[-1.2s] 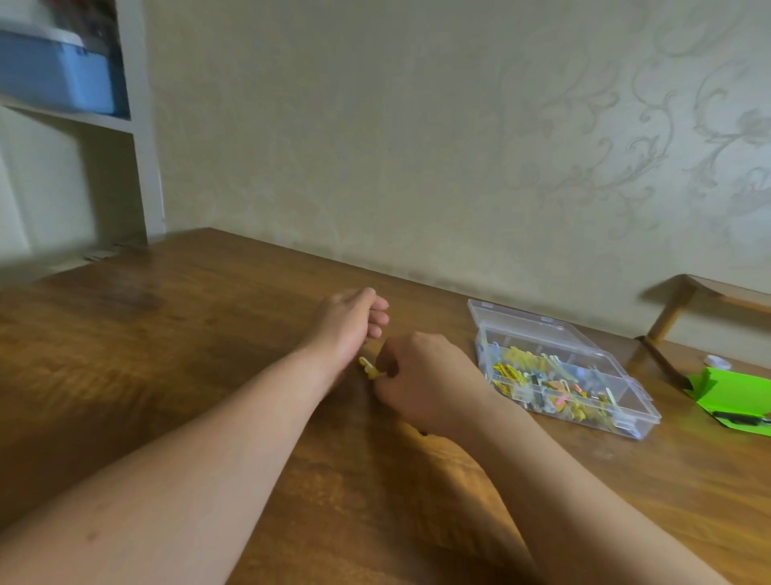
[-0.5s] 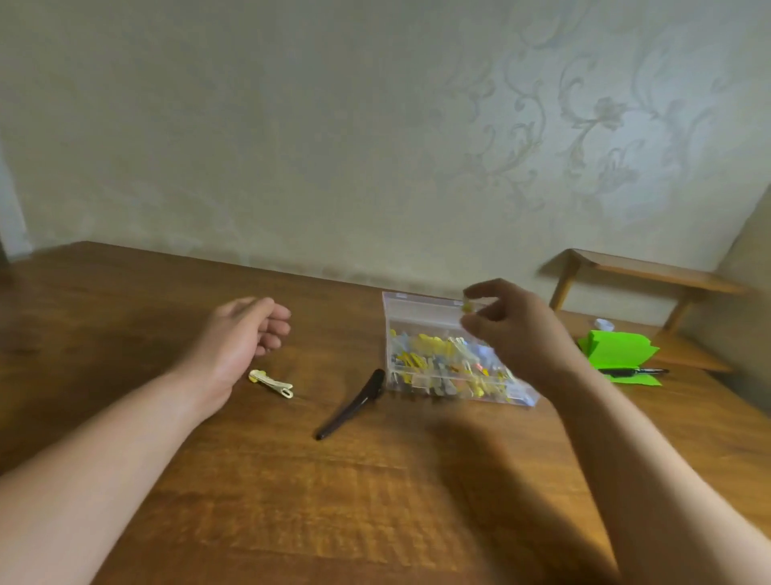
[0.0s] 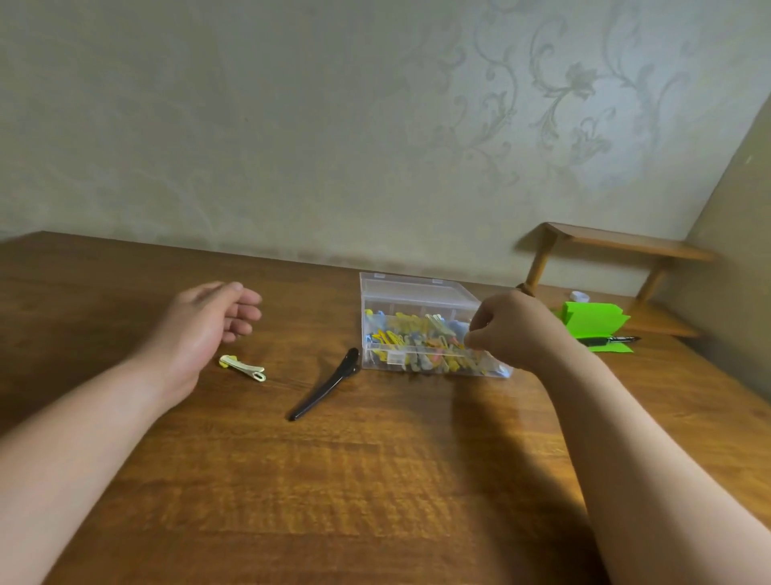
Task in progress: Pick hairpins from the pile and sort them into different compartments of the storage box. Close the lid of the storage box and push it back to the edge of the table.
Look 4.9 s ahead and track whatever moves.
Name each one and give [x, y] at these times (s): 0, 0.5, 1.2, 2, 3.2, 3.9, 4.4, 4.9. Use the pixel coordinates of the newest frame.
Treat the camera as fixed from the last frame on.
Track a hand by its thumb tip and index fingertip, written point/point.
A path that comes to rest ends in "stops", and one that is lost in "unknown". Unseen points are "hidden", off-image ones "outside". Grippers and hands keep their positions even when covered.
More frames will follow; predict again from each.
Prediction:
pale yellow hair clip: [242, 368] [242, 368] [311, 295] hidden hidden hidden hidden hidden
long black hair clip: [326, 385] [326, 385] [326, 385] [341, 379] [445, 312] [449, 338] stops
left hand: [233, 289]/[259, 302] [233, 287]/[261, 302] [226, 272]/[258, 288] [348, 383]/[329, 387] [338, 338]/[331, 335] [339, 341]/[336, 342] [332, 320]/[332, 327] [365, 280]/[366, 292]
right hand: [476, 340]/[474, 339] [382, 305]/[378, 309] [323, 309]/[321, 317] [474, 305]/[464, 311] [467, 318]/[459, 318] [465, 334]/[466, 324] [496, 314]/[491, 313] [484, 304]/[481, 314]

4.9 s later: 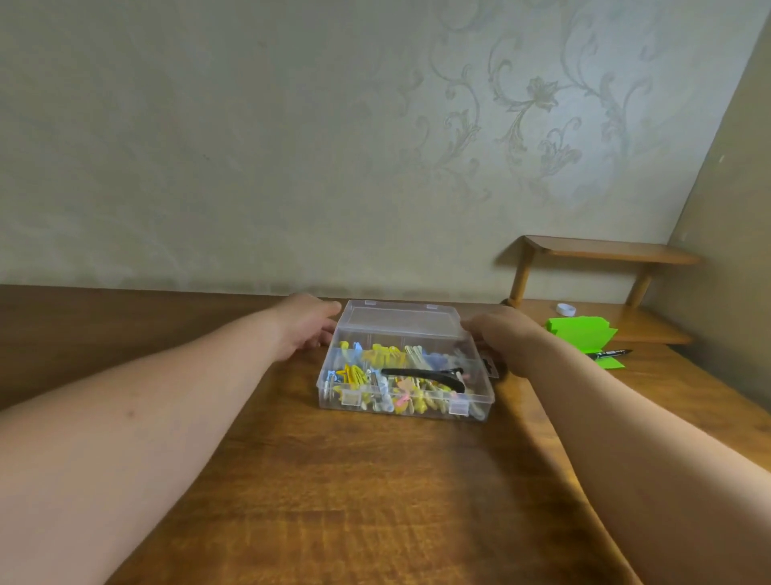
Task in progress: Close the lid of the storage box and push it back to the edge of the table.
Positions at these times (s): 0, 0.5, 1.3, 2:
long black hair clip: [425, 376] [425, 376] [414, 377] [149, 312]
clear plastic storage box: [405, 378] [411, 378] [400, 389] [73, 310]
left hand: [337, 312]/[339, 324] [326, 268]/[345, 292] [359, 388]/[346, 336] [94, 325]/[92, 293]
right hand: [464, 327]/[462, 338] [488, 286]/[472, 291] [440, 407]/[452, 360] [156, 328]/[189, 294]

